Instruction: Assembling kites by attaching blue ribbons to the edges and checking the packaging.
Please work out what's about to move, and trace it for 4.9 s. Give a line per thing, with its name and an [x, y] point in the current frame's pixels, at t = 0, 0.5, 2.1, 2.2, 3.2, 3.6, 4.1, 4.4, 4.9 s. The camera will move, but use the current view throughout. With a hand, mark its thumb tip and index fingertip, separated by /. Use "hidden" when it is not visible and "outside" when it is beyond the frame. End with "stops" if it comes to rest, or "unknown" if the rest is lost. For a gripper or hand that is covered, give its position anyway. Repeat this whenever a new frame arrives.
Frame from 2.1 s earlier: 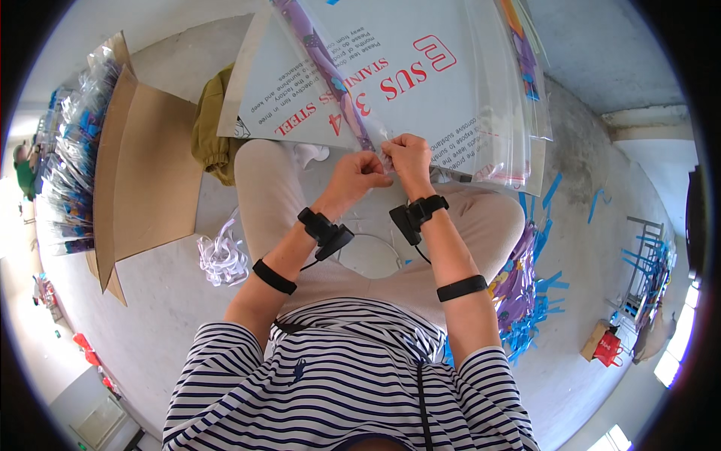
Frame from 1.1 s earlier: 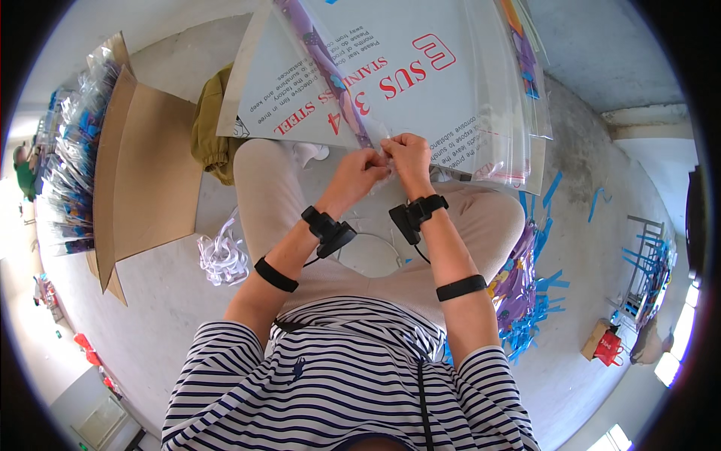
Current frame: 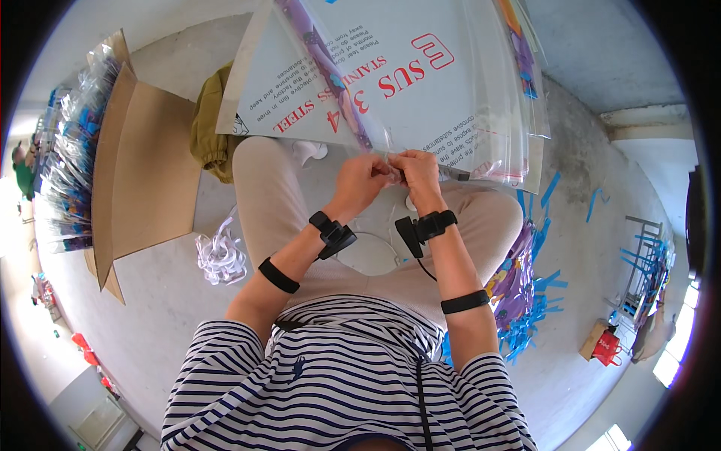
purple kite in clear plastic sleeve: [328, 70] [330, 72] [334, 73] [333, 73] [331, 65] [318, 44] [312, 31] [317, 41] [319, 45]
left hand: [389, 180]/[384, 175] [383, 180]/[381, 176] [378, 191]/[373, 188] [375, 196]/[371, 192] [333, 196]/[342, 167] [329, 183]/[338, 160] [311, 174]/[316, 154] [353, 168]/[357, 141] [356, 148]/[353, 147]
right hand: [391, 156]/[393, 162] [390, 155]/[391, 160] [388, 157]/[389, 162] [391, 156]/[391, 161] [406, 160]/[412, 154] [354, 162]/[355, 121] [359, 114]/[357, 89] [400, 146]/[375, 120] [391, 139]/[387, 132]

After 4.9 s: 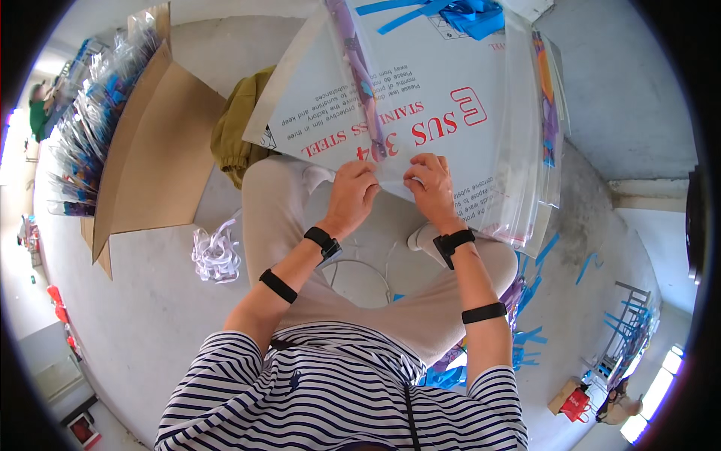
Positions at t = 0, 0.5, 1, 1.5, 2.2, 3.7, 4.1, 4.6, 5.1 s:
purple kite in clear plastic sleeve: [363, 77] [360, 76] [362, 77] [362, 79] [358, 76] [356, 62] [357, 82] stops
left hand: [376, 187]/[374, 185] [373, 179]/[368, 181] [373, 177]/[366, 182] [372, 184]/[364, 175] [381, 218]/[387, 173] [361, 46]/[345, 19] [353, 73]/[344, 36] [356, 62]/[334, 29] [322, 87]/[316, 82]
right hand: [410, 184]/[408, 177] [402, 177]/[407, 175] [400, 172]/[407, 172] [398, 170]/[407, 172] [374, 199]/[387, 163] unknown

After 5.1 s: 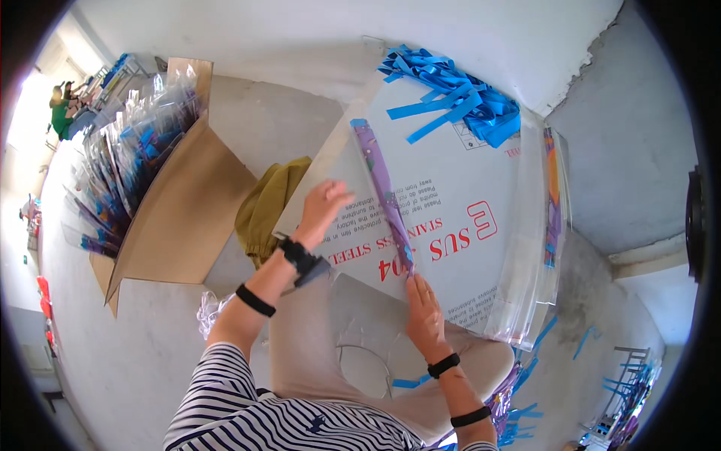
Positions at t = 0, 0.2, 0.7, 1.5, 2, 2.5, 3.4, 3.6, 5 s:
purple kite in clear plastic sleeve: [386, 194] [395, 218] [398, 241] [378, 289] [385, 259] [406, 255] [420, 257] [413, 256] [101, 155]
left hand: [353, 196]/[346, 188] [376, 253]/[378, 249] [409, 261]/[413, 259] [316, 339]/[314, 335] [254, 271]/[258, 253] [158, 169]/[160, 151] [118, 199]/[125, 187] [116, 204]/[122, 191] [113, 192]/[123, 170]
right hand: [418, 307]/[413, 279] [421, 318]/[418, 286] [422, 350]/[413, 344] [456, 253]/[460, 214] [460, 230]/[465, 234] [495, 234]/[489, 242] [505, 241]/[500, 247] [497, 235]/[493, 242] [104, 121]/[115, 113]

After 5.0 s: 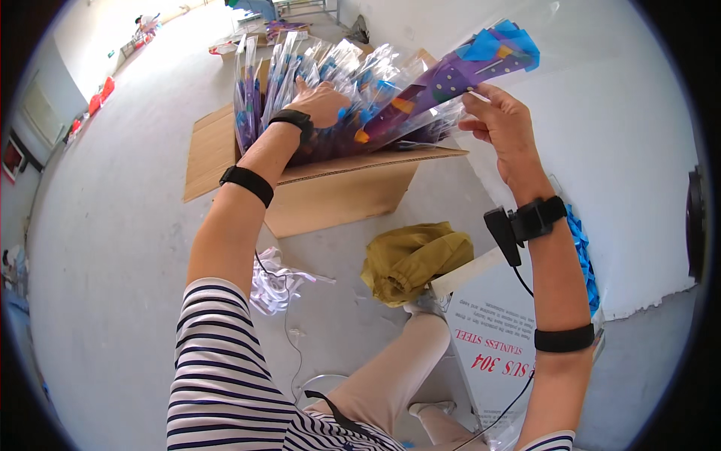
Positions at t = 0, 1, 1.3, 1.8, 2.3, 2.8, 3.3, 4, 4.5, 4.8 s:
purple kite in clear plastic sleeve: [411, 101] [370, 83] [376, 105] [376, 119] hidden hidden hidden hidden hidden hidden
left hand: [324, 114]/[348, 106] [388, 73]/[373, 73] [381, 124]/[370, 109] [388, 96]/[385, 90] [377, 95]/[370, 93] [401, 115]/[413, 116] [352, 106]/[368, 105] [367, 99]/[387, 89] [347, 86]/[347, 88] [349, 88]/[351, 85]
right hand: [463, 95]/[464, 96] [502, 266]/[496, 271] [489, 334]/[484, 336] [477, 350]/[474, 351] [473, 356]/[471, 356] stops

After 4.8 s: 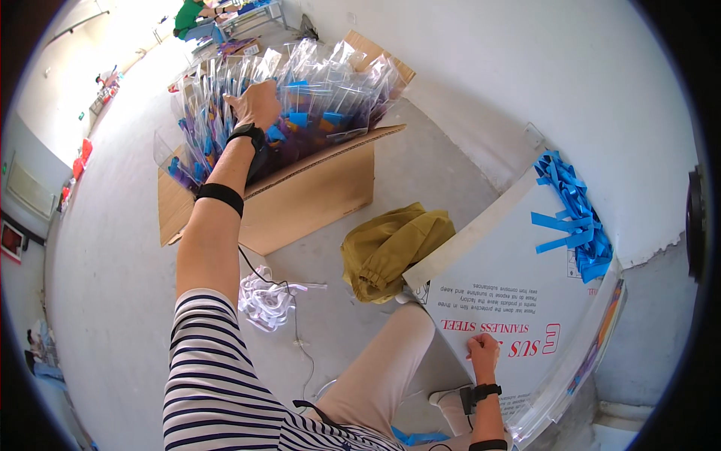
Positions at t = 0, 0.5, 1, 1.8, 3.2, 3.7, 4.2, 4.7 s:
left hand: [271, 98]/[273, 94] [361, 112]/[379, 104] [369, 125]/[377, 126] [359, 117]/[366, 118] [328, 124]/[327, 129] [361, 106]/[359, 105] [353, 104]/[356, 98] [362, 116]/[369, 111]

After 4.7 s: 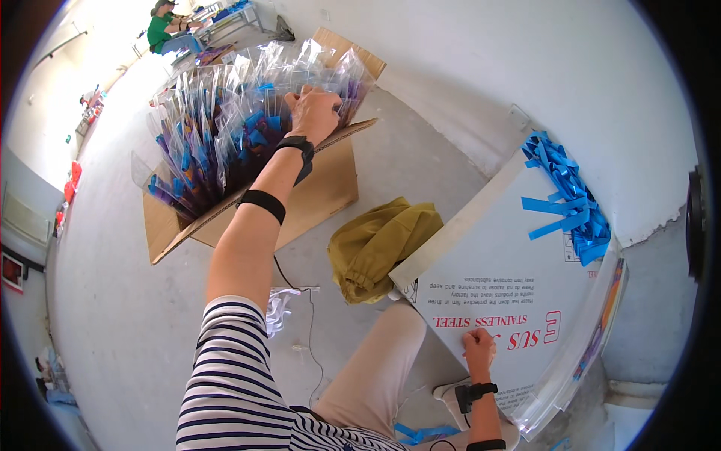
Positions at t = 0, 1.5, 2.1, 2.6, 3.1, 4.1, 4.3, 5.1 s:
purple and orange kite in clear plastic sleeve: hidden [428, 316] [436, 381] [429, 373] [124, 159] [234, 108] [256, 125] hidden
left hand: [331, 114]/[338, 107] outside [413, 305]/[416, 298] [402, 308]/[407, 298] unknown
right hand: [468, 337]/[469, 339] [445, 395]/[437, 380] outside/[438, 440] outside/[434, 443] [463, 414]/[461, 401] [444, 415]/[442, 408] [440, 411]/[437, 406] [472, 413]/[469, 410]

